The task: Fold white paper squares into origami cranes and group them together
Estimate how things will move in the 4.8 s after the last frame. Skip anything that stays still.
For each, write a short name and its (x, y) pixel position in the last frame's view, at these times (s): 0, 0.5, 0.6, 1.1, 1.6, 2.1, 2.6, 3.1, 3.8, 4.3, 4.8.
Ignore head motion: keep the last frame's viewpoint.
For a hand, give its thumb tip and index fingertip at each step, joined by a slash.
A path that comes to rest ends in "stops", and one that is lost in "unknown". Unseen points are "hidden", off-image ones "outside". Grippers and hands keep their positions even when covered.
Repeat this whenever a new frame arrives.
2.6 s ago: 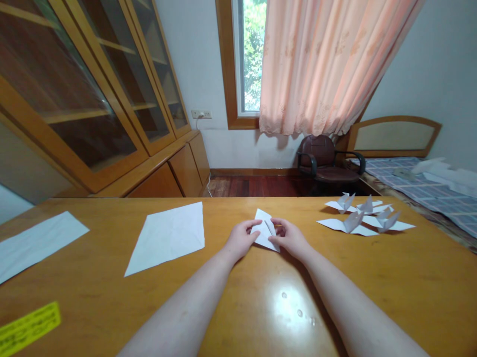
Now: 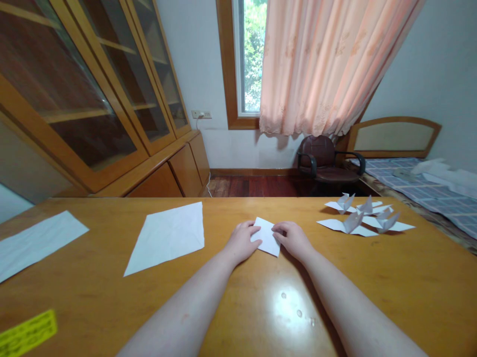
left hand: (261, 241)/(262, 228) (264, 249)/(264, 229) (262, 247)/(264, 229) (254, 243)/(263, 229) (265, 238)/(266, 229) (260, 234)/(263, 235) (257, 227)/(258, 234) (253, 237)/(263, 232) (260, 234)/(266, 234) stops
right hand: (275, 233)/(271, 232) (275, 233)/(272, 231) (275, 233)/(272, 231) (275, 232)/(272, 231) (273, 230)/(272, 233) (278, 224)/(273, 231) (272, 233)/(270, 239) (274, 232)/(271, 235) (275, 232)/(278, 236) stops

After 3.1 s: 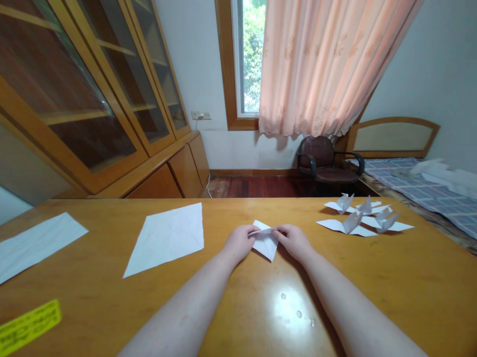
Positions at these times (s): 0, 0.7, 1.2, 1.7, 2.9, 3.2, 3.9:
partly folded white origami paper: (265, 240) (268, 242) (267, 243) (268, 244) (268, 242) (268, 242) (277, 244)
left hand: (253, 238)/(262, 233) (259, 235)/(266, 234) (258, 233)/(263, 232) (260, 234)/(263, 235) (259, 234)/(264, 229) (258, 233)/(263, 229) (260, 242)/(274, 231)
right hand: (274, 232)/(270, 235) (274, 233)/(278, 237) (273, 233)/(279, 240) (273, 233)/(279, 239) (274, 233)/(275, 237) (275, 233)/(277, 237) (281, 228)/(282, 232)

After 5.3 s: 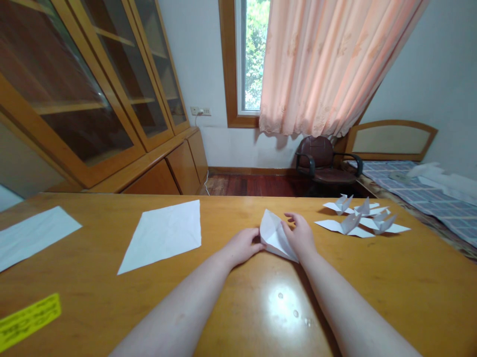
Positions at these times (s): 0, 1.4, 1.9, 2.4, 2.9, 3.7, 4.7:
partly folded white origami paper: (275, 237) (272, 234) (271, 230) (271, 231) (271, 230) (271, 231) (266, 226)
right hand: (284, 222)/(285, 216) (268, 239)/(274, 215) (269, 241)/(274, 214) (269, 239)/(274, 215) (269, 240)/(274, 214) (275, 229)/(274, 221) (263, 248)/(259, 246)

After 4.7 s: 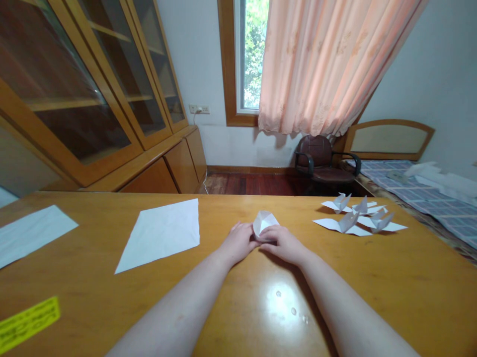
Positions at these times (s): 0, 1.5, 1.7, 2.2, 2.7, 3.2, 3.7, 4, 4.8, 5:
partly folded white origami paper: (265, 225) (265, 229) (265, 229) (265, 229) (265, 229) (270, 240) stops
right hand: (261, 246)/(257, 244) (271, 235)/(270, 216) (270, 236)/(270, 215) (270, 233)/(270, 216) (270, 234)/(273, 212) (273, 232)/(274, 227) (273, 231)/(276, 230) (273, 231)/(276, 232) (269, 230)/(274, 235) (268, 231)/(273, 236)

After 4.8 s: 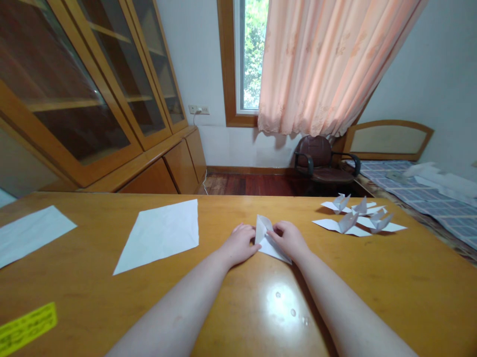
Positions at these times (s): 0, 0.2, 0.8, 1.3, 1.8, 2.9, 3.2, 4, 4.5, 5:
partly folded white origami paper: (267, 240) (267, 240) (266, 241) (266, 241) (265, 249) (260, 252) (260, 251) (258, 247) stops
left hand: (261, 247)/(263, 240) (261, 247)/(263, 240) (261, 246)/(263, 240) (261, 247)/(264, 239) (262, 249)/(265, 239) (260, 243)/(258, 243) (259, 243)/(259, 242) (257, 240)/(255, 217) (257, 240)/(256, 217) (257, 240)/(259, 226)
right hand: (268, 231)/(273, 236) (267, 232)/(273, 236) (266, 233)/(267, 236) (269, 236)/(268, 225) (267, 237)/(271, 240) (261, 252)/(261, 234) (261, 267)/(258, 230) (265, 238)/(265, 241) (267, 238)/(263, 226) (266, 238)/(263, 231)

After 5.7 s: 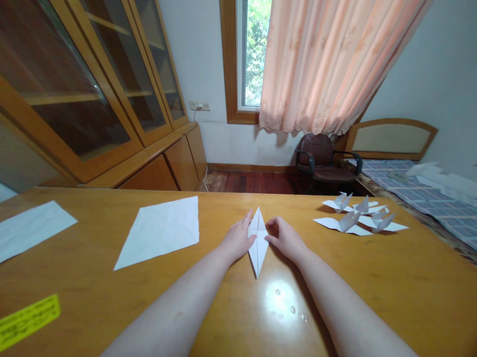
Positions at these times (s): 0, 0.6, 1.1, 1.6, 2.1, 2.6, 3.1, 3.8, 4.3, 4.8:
partly folded white origami paper: (258, 242) (257, 244) (257, 242) (257, 240) (256, 239) (256, 237) (269, 247) stops
left hand: (254, 236)/(253, 212) (255, 237)/(262, 225) (255, 236)/(253, 219) (253, 230)/(255, 223) (253, 226)/(256, 225) (255, 229)/(259, 212) (262, 240)/(269, 223) (259, 232)/(260, 219) (259, 234)/(261, 223) (259, 235)/(262, 224)
right hand: (267, 237)/(267, 224) (263, 241)/(256, 228) (265, 237)/(262, 221) (265, 237)/(265, 225) (267, 233)/(267, 229) (263, 236)/(261, 226) (268, 232)/(262, 238) stops

